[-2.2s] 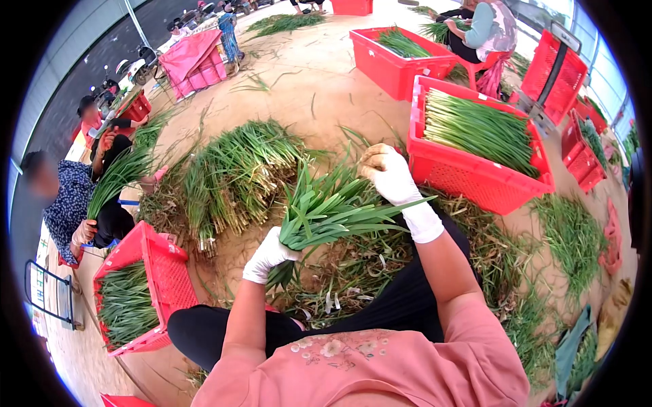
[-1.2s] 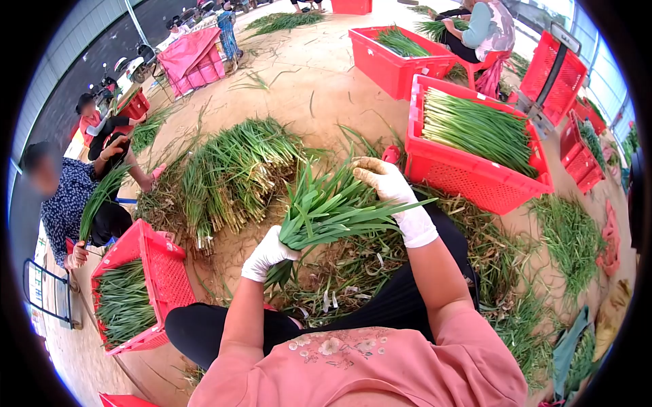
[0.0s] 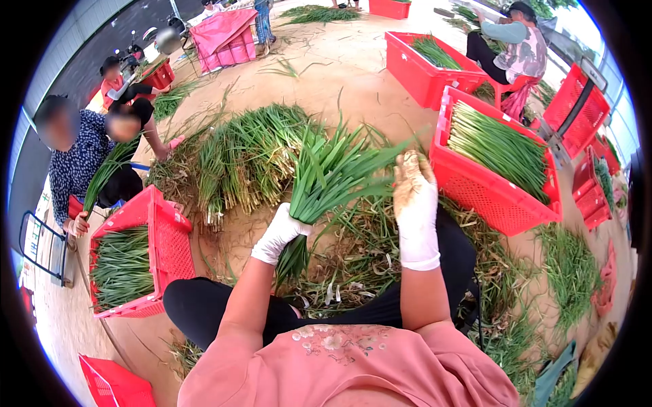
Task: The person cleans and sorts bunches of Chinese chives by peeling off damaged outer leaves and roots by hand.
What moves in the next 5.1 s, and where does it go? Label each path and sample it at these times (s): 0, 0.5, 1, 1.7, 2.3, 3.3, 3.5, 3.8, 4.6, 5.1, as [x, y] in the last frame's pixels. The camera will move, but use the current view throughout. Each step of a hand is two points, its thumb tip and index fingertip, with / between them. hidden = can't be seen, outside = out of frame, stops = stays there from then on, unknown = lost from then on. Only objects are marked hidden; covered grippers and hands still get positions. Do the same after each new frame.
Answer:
bunch of green Chinese chives: [308, 203] [314, 205] [317, 203] [307, 203] [311, 206] [310, 201] [291, 185] [242, 183] [333, 207] [287, 189]
left hand: [314, 233]/[314, 218] [318, 227]/[322, 216] [321, 222]/[320, 209] [302, 210]/[296, 201] [303, 213]/[300, 204] [310, 209]/[305, 199] [295, 204]/[292, 193] [258, 181]/[256, 176] [314, 175]/[289, 159] [313, 273]/[292, 247]
right hand: [408, 160]/[411, 152] [349, 183]/[352, 175] [344, 181]/[352, 164] [362, 168]/[366, 155] [355, 195]/[359, 174] [351, 177]/[354, 176] [421, 142]/[425, 139] [389, 194]/[401, 181] [353, 182]/[323, 180] [299, 179]/[286, 180]

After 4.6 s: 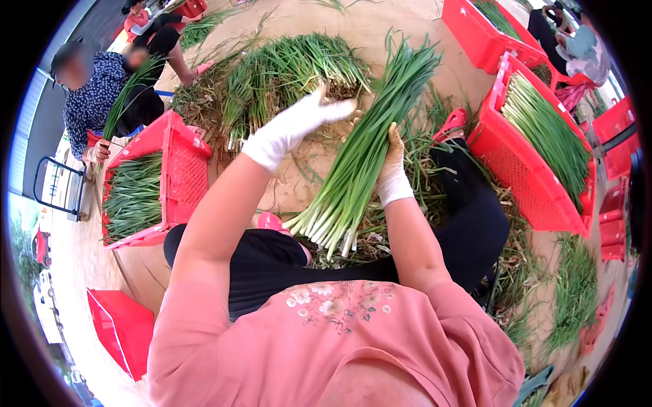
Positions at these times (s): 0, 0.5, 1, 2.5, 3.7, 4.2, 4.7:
bunch of green Chinese chives: [369, 148] [319, 119] [266, 136] [276, 126] [171, 151] [174, 154] [176, 153]
left hand: [354, 105]/[325, 85] [333, 219]/[315, 185] [303, 189]/[295, 174] [288, 151]/[285, 134] [194, 144]/[193, 137] [180, 147]/[183, 141] [180, 147]/[183, 139]
right hand: [398, 124]/[362, 115] [335, 109]/[319, 109] [295, 155]/[302, 137] [316, 205]/[305, 173] [229, 153]/[231, 144] [305, 110]/[299, 109] [282, 140]/[276, 126]

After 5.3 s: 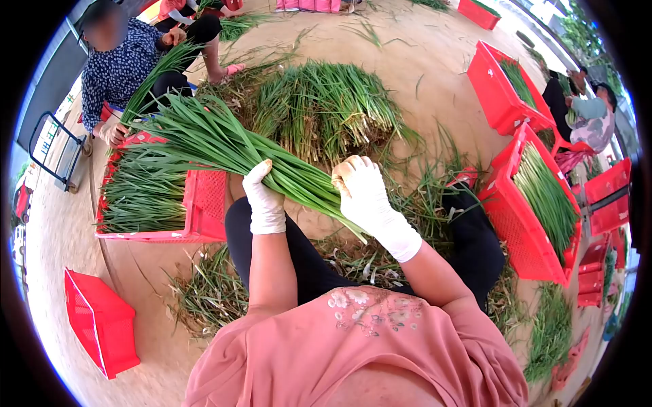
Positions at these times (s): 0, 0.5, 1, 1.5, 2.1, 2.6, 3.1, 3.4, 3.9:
bunch of green Chinese chives: [250, 161] [253, 165] [238, 171] [235, 171] [238, 170] [246, 170] [244, 169] [223, 178] [149, 202]
left hand: [266, 165]/[266, 147] [270, 164]/[267, 153] [239, 166]/[242, 156] [235, 167]/[238, 152] [235, 169]/[239, 146] [251, 174]/[251, 145] [214, 167]/[213, 140] [194, 179]/[195, 149] [116, 198]/[120, 175]
right hand: [340, 183]/[339, 177] [342, 159]/[345, 155] [367, 207]/[372, 198] [358, 213]/[355, 210] [369, 228]/[363, 219] [362, 222]/[354, 213] [397, 224]/[396, 228] [399, 198]/[396, 184] [358, 185]/[354, 184]

